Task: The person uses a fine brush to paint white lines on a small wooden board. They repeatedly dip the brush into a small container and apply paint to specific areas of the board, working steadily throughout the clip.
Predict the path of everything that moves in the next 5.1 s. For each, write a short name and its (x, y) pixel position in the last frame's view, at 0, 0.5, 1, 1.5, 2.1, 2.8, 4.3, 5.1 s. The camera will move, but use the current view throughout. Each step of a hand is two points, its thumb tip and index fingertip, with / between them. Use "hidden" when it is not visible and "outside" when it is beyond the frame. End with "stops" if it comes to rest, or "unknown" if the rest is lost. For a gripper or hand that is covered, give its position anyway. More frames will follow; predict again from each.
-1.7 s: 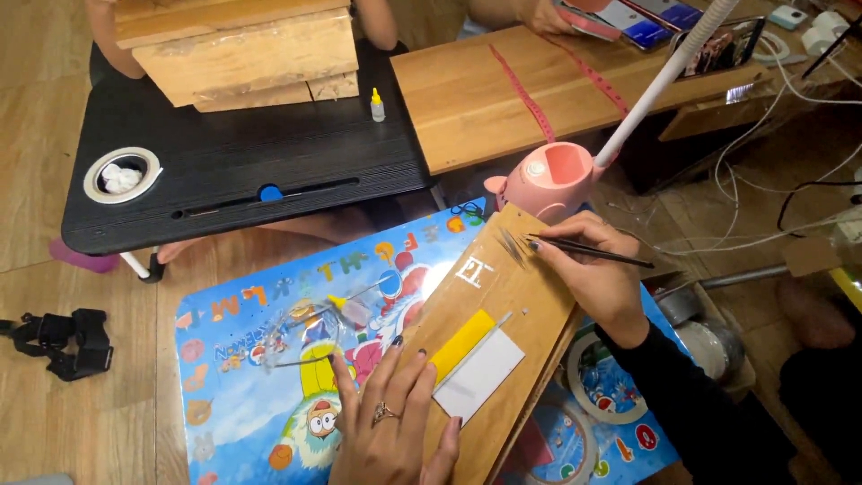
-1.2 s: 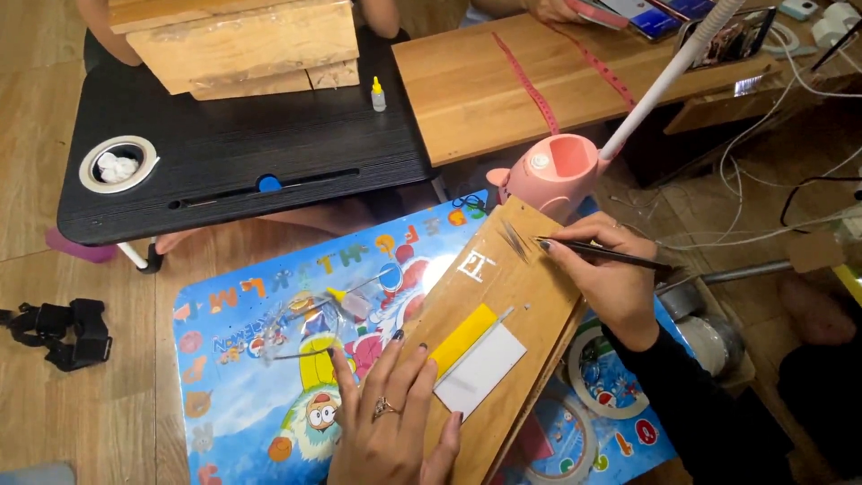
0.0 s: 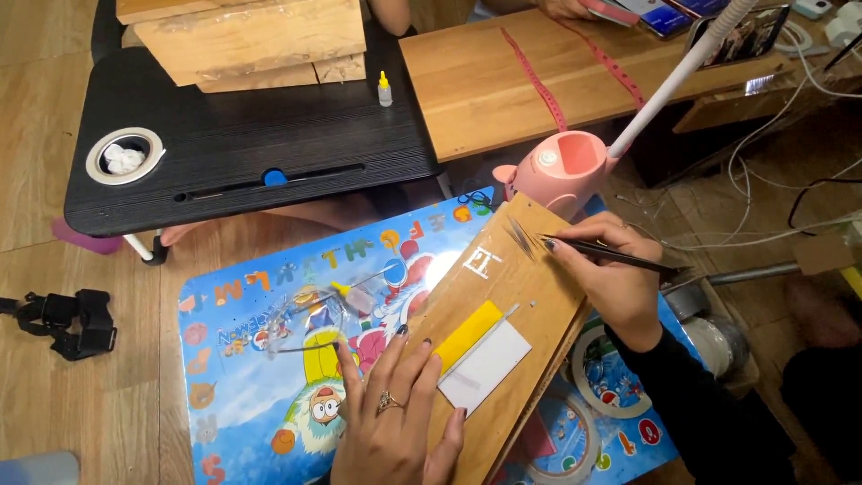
thin black fine-tipped brush: (609, 253) (616, 252) (615, 258) (621, 257) (605, 262) (597, 277) (528, 329) (510, 328)
left hand: (459, 408)/(440, 360) (459, 407)/(435, 355) (450, 414)/(401, 347) (480, 439)/(437, 334) (482, 416)/(437, 343) (473, 414)/(430, 341) (458, 369)/(436, 355) (462, 374)/(441, 364)
right hand: (553, 239)/(558, 236) (559, 239)/(563, 233) (565, 238)/(571, 235) (565, 242)/(571, 237) (552, 238)/(558, 236) (532, 266)/(539, 272) (487, 348)/(488, 337) (468, 339)/(480, 338)

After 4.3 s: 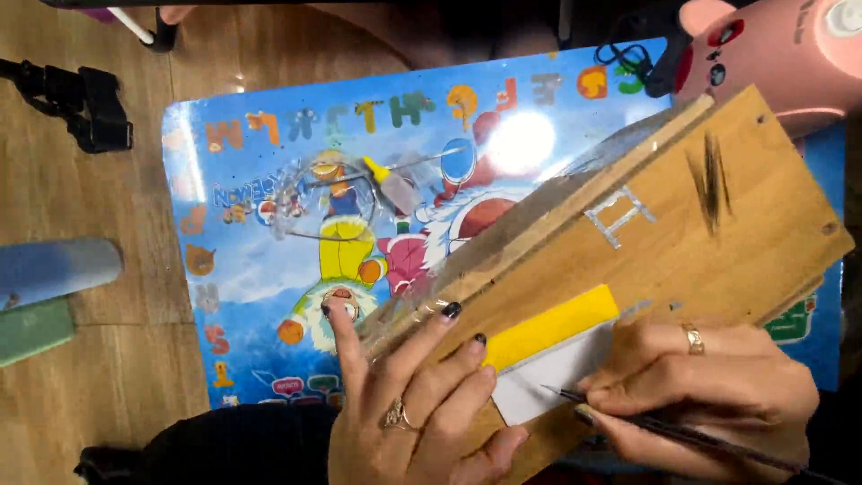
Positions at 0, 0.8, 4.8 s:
thin black fine-tipped brush: (680, 434) (646, 423) hidden
right hand: (584, 420)/(591, 400) (558, 403)/(578, 401) unknown

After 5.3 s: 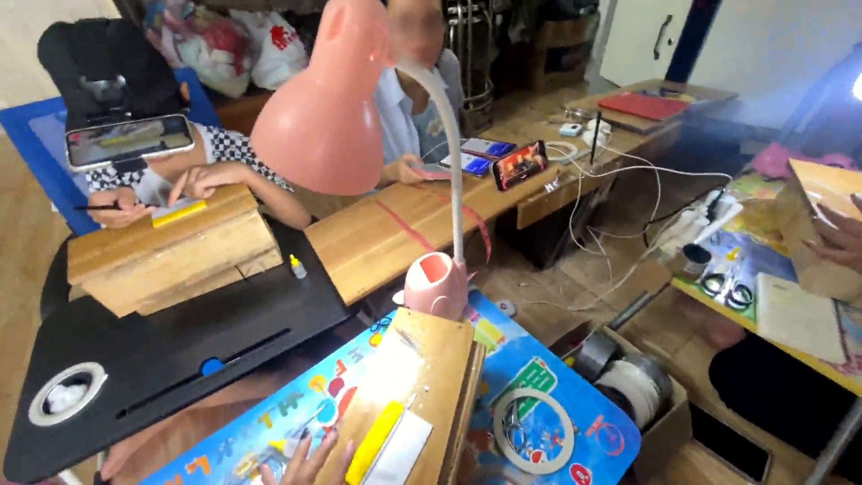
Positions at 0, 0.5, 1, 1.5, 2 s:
thin black fine-tipped brush: hidden hidden (521, 331) (484, 326) (481, 342)
left hand: outside/(353, 439) (339, 473)/(334, 428) (336, 466)/(341, 433) outside/(343, 443) outside/(342, 444)

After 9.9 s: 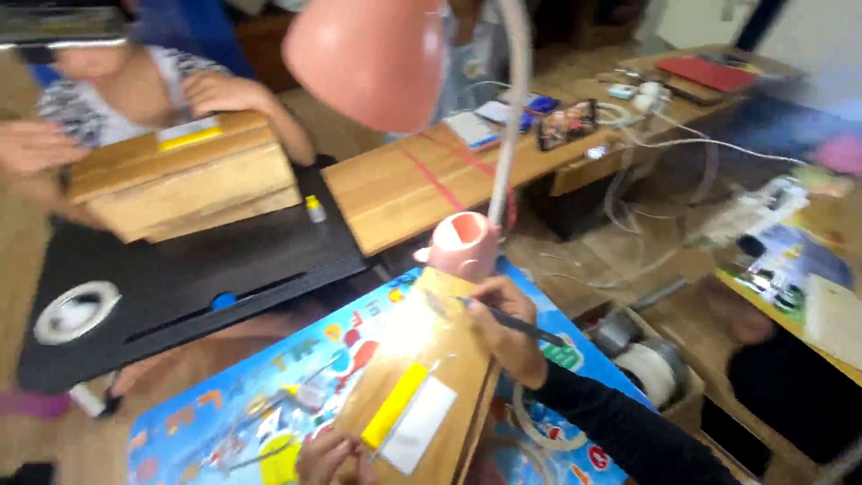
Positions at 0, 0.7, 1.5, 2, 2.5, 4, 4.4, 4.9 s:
left hand: (358, 440)/(351, 442) (381, 451)/(365, 425) (369, 452)/(367, 430) (360, 448)/(355, 418) (361, 438)/(352, 419) (364, 443)/(352, 421) (380, 445)/(352, 411) unknown

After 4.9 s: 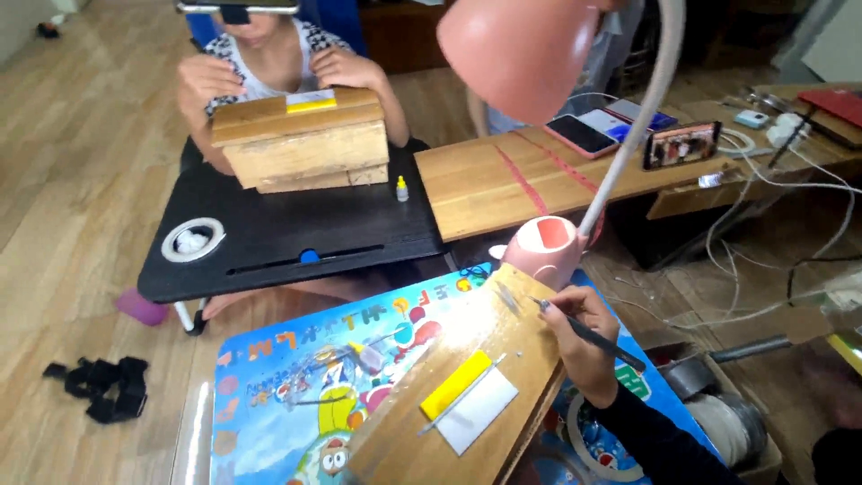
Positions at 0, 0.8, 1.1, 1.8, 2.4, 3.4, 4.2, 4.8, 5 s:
thin black fine-tipped brush: (590, 334) (592, 331) (580, 325) (570, 327) (595, 314) (547, 316) (552, 318) (527, 362) (526, 361)
right hand: (544, 300)/(551, 299) (551, 301)/(555, 304) (536, 303)/(539, 307) (529, 306)/(532, 307) (548, 297)/(552, 302) (501, 322)/(507, 324) (502, 326)/(512, 328) (478, 382)/(488, 380) (476, 379)/(488, 377)

